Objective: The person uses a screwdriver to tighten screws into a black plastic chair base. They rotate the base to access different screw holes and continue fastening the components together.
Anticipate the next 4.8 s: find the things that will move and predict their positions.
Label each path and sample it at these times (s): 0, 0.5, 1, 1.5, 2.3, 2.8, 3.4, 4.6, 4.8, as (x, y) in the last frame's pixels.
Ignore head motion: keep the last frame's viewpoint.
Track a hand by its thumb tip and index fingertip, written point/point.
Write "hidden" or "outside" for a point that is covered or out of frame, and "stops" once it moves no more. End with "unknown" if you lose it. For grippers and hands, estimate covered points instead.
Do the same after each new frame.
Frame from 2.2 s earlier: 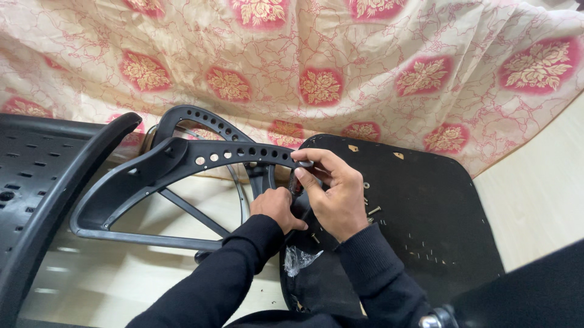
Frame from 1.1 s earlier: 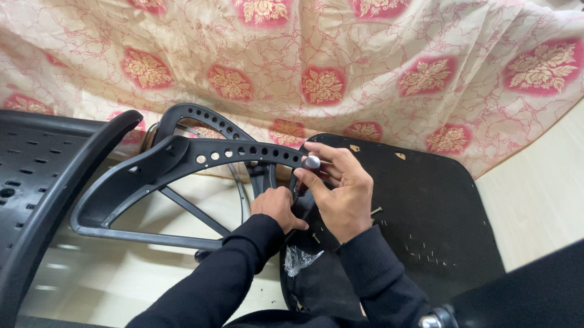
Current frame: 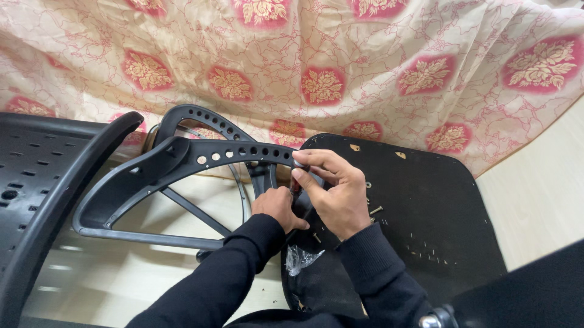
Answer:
left hand: (306, 228)/(286, 210) (306, 229)/(286, 214) (305, 229)/(286, 212) (305, 227)/(285, 211) (306, 227)/(286, 207) (307, 227)/(290, 199) (306, 228)/(287, 213) stops
right hand: (294, 173)/(294, 156) (298, 175)/(300, 157) (302, 170)/(308, 159) (288, 178)/(294, 165) (287, 176)/(291, 162) (284, 182)/(286, 165) (292, 171)/(304, 167) (291, 173)/(295, 157) (298, 167)/(294, 155)

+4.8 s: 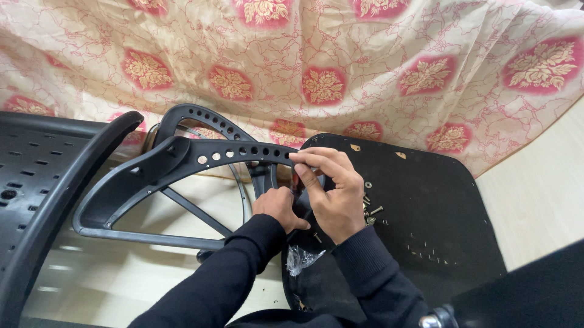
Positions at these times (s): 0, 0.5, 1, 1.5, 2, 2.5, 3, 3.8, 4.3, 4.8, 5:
red and black screwdriver: (297, 178) (300, 177) (302, 173) (303, 172) (304, 172) (307, 177) (346, 170) (357, 168) (358, 171) (358, 173) (354, 170)
black plastic chair frame with round holes: (203, 167) (202, 165) (203, 166) (202, 166) (202, 167) (202, 169) (212, 163) (217, 162) stops
left hand: (307, 228)/(287, 209) (306, 228)/(286, 213) (306, 227)/(287, 211) (307, 227)/(287, 212) (307, 227)/(287, 211) (301, 230)/(286, 210) (300, 241)/(289, 221) (321, 231)/(313, 193) (319, 232)/(312, 197) stops
right hand: (299, 168)/(295, 155) (301, 168)/(301, 158) (294, 174)/(308, 162) (294, 171)/(306, 159) (298, 179)/(305, 157) (300, 186)/(308, 159) (339, 172)/(359, 148) (351, 168)/(375, 146) (356, 169)/(373, 148) (357, 169)/(376, 148) (350, 167)/(364, 143)

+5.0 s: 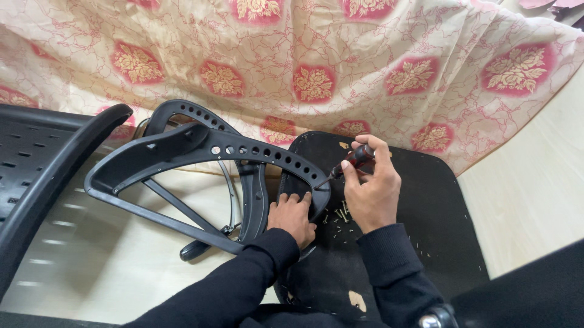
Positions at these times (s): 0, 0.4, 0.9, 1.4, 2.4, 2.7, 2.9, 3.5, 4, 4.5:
red and black screwdriver: (349, 164) (342, 162) (340, 161) (339, 161) (333, 162) (335, 162) stops
right hand: (345, 161)/(359, 138) (342, 145)/(355, 124) (350, 150)/(355, 131) (351, 148)/(353, 130) (333, 150)/(344, 148) (335, 147)/(347, 147) (342, 146)/(346, 140) (346, 148)/(352, 139) (344, 149)/(351, 138) (335, 150)/(351, 150)

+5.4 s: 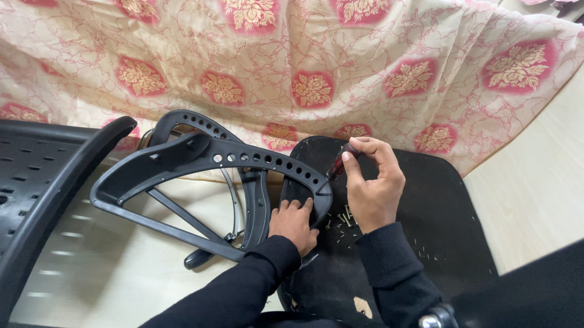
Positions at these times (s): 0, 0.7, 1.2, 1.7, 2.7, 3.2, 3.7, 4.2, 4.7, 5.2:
right hand: (347, 154)/(354, 144) (351, 150)/(356, 146) (347, 156)/(354, 145) (342, 152)/(354, 154) (350, 154)/(353, 142) (342, 153)/(350, 150) (337, 154)/(346, 153) (332, 156)/(347, 158) (355, 154)/(363, 138) (342, 149)/(344, 143)

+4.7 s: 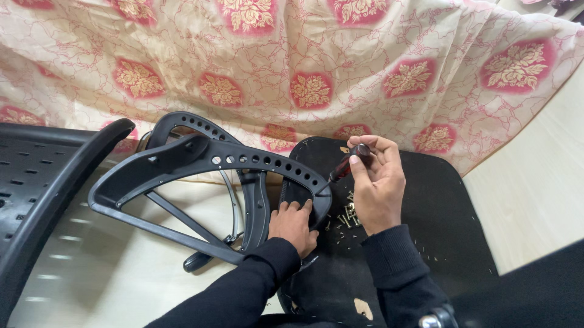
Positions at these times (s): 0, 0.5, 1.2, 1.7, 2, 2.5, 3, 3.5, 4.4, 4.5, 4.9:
red and black screwdriver: (343, 168) (335, 166) (336, 166) (345, 169) (342, 167) (333, 166) (333, 166) (335, 165) (328, 165) stops
left hand: (313, 235)/(307, 200) (314, 236)/(306, 200) (323, 185)/(327, 176) (325, 189)/(327, 182) (326, 191)/(322, 187) (317, 198)/(314, 194) (332, 213)/(311, 191) (331, 215)/(311, 194) stops
right hand: (354, 156)/(362, 140) (341, 150)/(343, 144) (353, 150)/(348, 141) (345, 144)/(349, 129) (336, 139)/(342, 141) (337, 150)/(339, 138) (347, 149)/(344, 131) (336, 150)/(348, 142) (328, 151)/(335, 144) (323, 151)/(338, 151) (330, 151)/(333, 140)

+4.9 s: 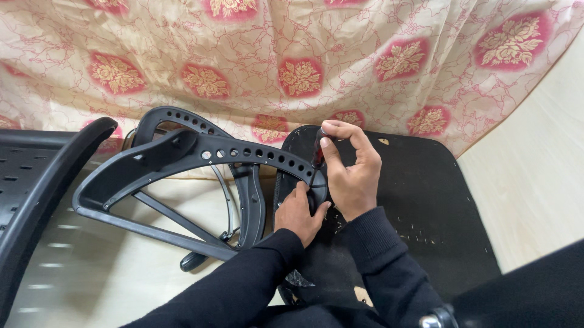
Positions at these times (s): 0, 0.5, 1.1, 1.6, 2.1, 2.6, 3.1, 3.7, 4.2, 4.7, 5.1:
red and black screwdriver: (319, 154) (314, 153) (316, 153) (315, 149) (318, 153) (320, 151) (329, 151) (323, 152) (323, 151) (344, 147) (342, 134)
left hand: (328, 204)/(306, 189) (326, 206)/(307, 190) (326, 207)/(307, 190) (326, 207)/(307, 189) (328, 207)/(306, 189) (327, 207)/(306, 190) (327, 208)/(306, 192) (326, 210)/(306, 193) (325, 211)/(306, 193) (322, 216)/(301, 193) (315, 232)/(297, 205)
right hand: (323, 141)/(326, 129) (308, 145)/(316, 137) (306, 148)/(322, 140) (311, 145)/(314, 129) (311, 147)/(320, 129) (308, 146)/(320, 128) (318, 147)/(332, 126) (329, 137)/(330, 123) (317, 142)/(324, 124) (344, 145)/(363, 114) (327, 129)/(333, 109)

